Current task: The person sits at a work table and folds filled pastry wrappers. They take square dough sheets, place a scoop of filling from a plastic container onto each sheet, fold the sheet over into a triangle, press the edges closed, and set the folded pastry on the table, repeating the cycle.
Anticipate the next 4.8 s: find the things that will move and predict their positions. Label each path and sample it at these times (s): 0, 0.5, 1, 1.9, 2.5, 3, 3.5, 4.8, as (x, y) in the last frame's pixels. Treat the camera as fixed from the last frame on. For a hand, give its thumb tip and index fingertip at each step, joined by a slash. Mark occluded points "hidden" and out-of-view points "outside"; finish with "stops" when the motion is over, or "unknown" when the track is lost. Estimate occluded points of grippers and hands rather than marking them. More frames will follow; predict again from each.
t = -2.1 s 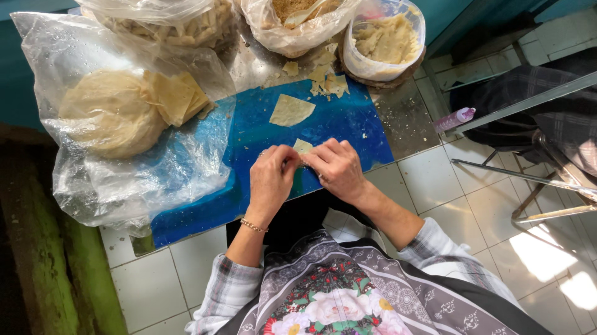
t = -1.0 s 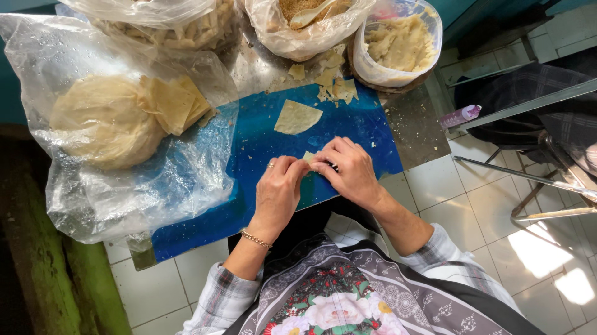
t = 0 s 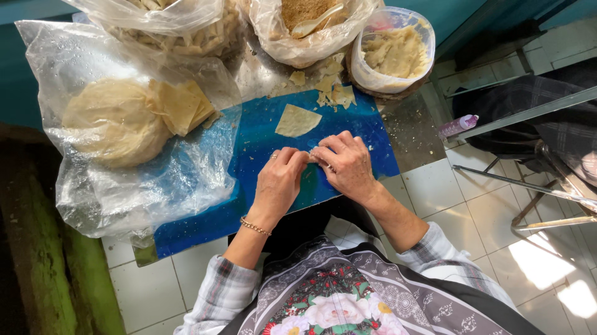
small rolled pastry wrapper: (311, 158) (312, 147) (309, 147) (302, 147) (302, 154) (273, 145) hidden hidden
wedge-shaped pastry wrapper: (297, 121) (297, 121) (297, 121) (297, 121) (297, 121) (297, 121) (297, 121) (288, 154)
left hand: (303, 165)/(307, 160) (308, 147)/(303, 146) (275, 136)/(278, 133) (300, 150)/(291, 125) (298, 156)/(290, 133) (279, 145)/(261, 125) (273, 124)/(272, 115) (273, 169)/(278, 148)
right hand: (315, 160)/(314, 153) (315, 153)/(309, 134) outside (386, 78)/(392, 71) (325, 148)/(312, 135) (283, 159)/(283, 148) (256, 26)/(268, 26) (328, 174)/(304, 164)

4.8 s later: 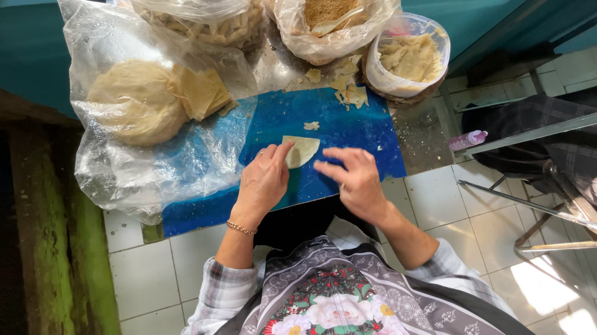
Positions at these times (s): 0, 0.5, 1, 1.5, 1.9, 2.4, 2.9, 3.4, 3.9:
small torn pastry scrap: (312, 126) (312, 126) (333, 117) hidden hidden hidden hidden hidden hidden
left hand: (283, 165)/(290, 145) (280, 169)/(283, 153) (287, 175)/(290, 162) stops
right hand: (337, 175)/(314, 163) (329, 153)/(321, 142) (333, 127)/(339, 121) (409, 90)/(412, 81) (393, 91)/(407, 72) (319, 149)/(301, 137) (330, 157)/(308, 153) (329, 150)/(302, 142) (354, 21)/(360, 13)

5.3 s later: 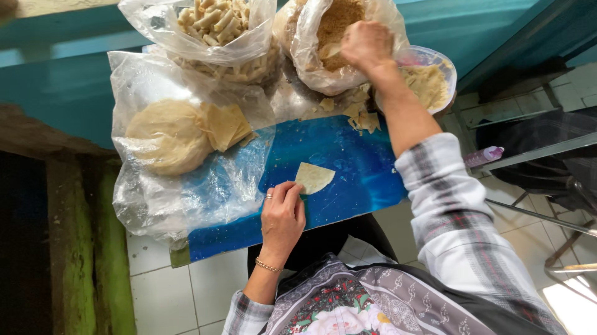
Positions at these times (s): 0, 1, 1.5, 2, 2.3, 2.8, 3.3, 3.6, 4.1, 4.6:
wedge-shaped pastry wrapper: (313, 178) (311, 177) (313, 178) (313, 178) (313, 177) (310, 176) (307, 173) (304, 169) (304, 166) (315, 178)
white plastic spoon: (332, 51) (321, 168) (332, 156) (329, 95) (328, 54) stops
left hand: (297, 197)/(299, 186) (300, 195)/(308, 174) (298, 195)/(304, 176) (298, 190)/(289, 180) (298, 186)/(293, 185) (298, 183)/(291, 182) (306, 189)/(307, 183) (302, 178)/(301, 177) (302, 177)/(302, 174) (307, 178)/(305, 176)
right hand: (350, 38)/(352, 48) (336, 164)/(332, 158) (348, 151)/(346, 149) (337, 32)/(327, 16) (334, 163)/(337, 157) (323, 176)/(327, 167) (318, 196)/(313, 181) (309, 179)/(313, 172) (313, 178)/(313, 173) (319, 189)/(320, 183)

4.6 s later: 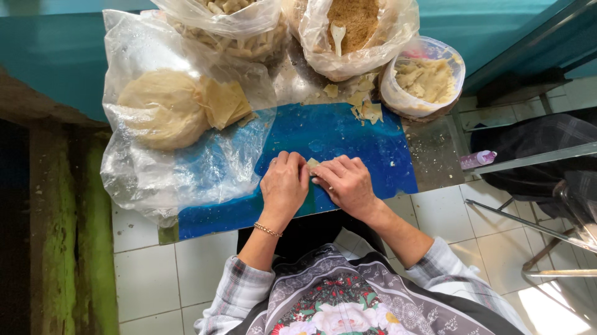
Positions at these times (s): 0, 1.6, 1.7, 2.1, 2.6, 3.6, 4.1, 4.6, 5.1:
thick stack of cut wrappers: (228, 103) (228, 103) (228, 103) (223, 104) (260, 82) (308, 161) (305, 159) (301, 160) (308, 168)
left hand: (304, 167)/(302, 165) (307, 167)/(308, 159) (309, 168)/(310, 160) (312, 170)/(313, 162) (299, 156)/(298, 142) (300, 173)/(293, 149) (300, 172)/(292, 150) (301, 174)/(292, 151) (313, 178)/(298, 150)

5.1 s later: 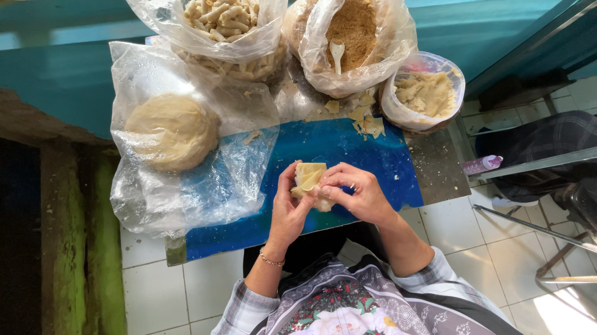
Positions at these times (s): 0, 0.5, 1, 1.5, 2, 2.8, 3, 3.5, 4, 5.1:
thick stack of cut wrappers: (311, 181) (315, 184) (306, 175) (310, 176) (264, 142) (246, 129) stops
thin bunch of cut wrappers: hidden hidden hidden hidden hidden (317, 190) (320, 188) (311, 195) (295, 196) (303, 195)
torn wedge-shaped pastry wrapper: hidden (325, 171) (318, 132) stops
wedge-shaped pastry wrapper: hidden hidden hidden hidden hidden hidden hidden hidden (325, 178) (327, 149)
left hand: (316, 190)/(300, 163) (309, 181)/(297, 157) (297, 182)/(289, 158) (302, 185)/(292, 159) (254, 153)/(245, 121) (301, 179)/(285, 152) (312, 191)/(299, 176) (314, 210)/(299, 197) (296, 203)/(294, 191) (308, 204)/(304, 190)
right hand: (326, 190)/(323, 186) (331, 167)/(328, 166) (335, 151)/(322, 138) (331, 145)/(325, 139) (331, 147)/(327, 140) (320, 178)/(317, 167) (326, 177)/(324, 169) (323, 186)/(318, 181) (339, 168)/(332, 162) (337, 171)/(315, 156)

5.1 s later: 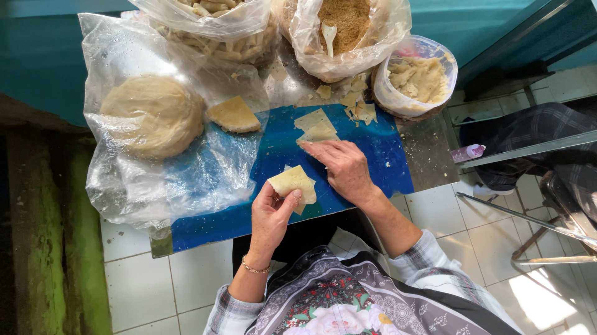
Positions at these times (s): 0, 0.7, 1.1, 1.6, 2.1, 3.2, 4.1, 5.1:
thin bunch of cut wrappers: (293, 184) (297, 182) (299, 183) (289, 189) (298, 187) (288, 195) (304, 193) (282, 204)
wedge-shaped pastry wrapper: hidden hidden hidden (327, 133) (316, 153) stops
left hand: (298, 193)/(294, 179) (293, 187)/(298, 188) (289, 190)/(294, 189) (277, 194)/(280, 191) (294, 192)/(295, 193) (281, 201)/(284, 205) (297, 204)/(303, 195) (276, 200)/(273, 193)
right hand: (328, 160)/(305, 144) (308, 185)/(306, 177) (321, 181)/(314, 178) (347, 146)/(341, 140) (331, 166)/(324, 156) (322, 179)/(318, 167) (324, 182)/(318, 176) (325, 191)/(323, 186)

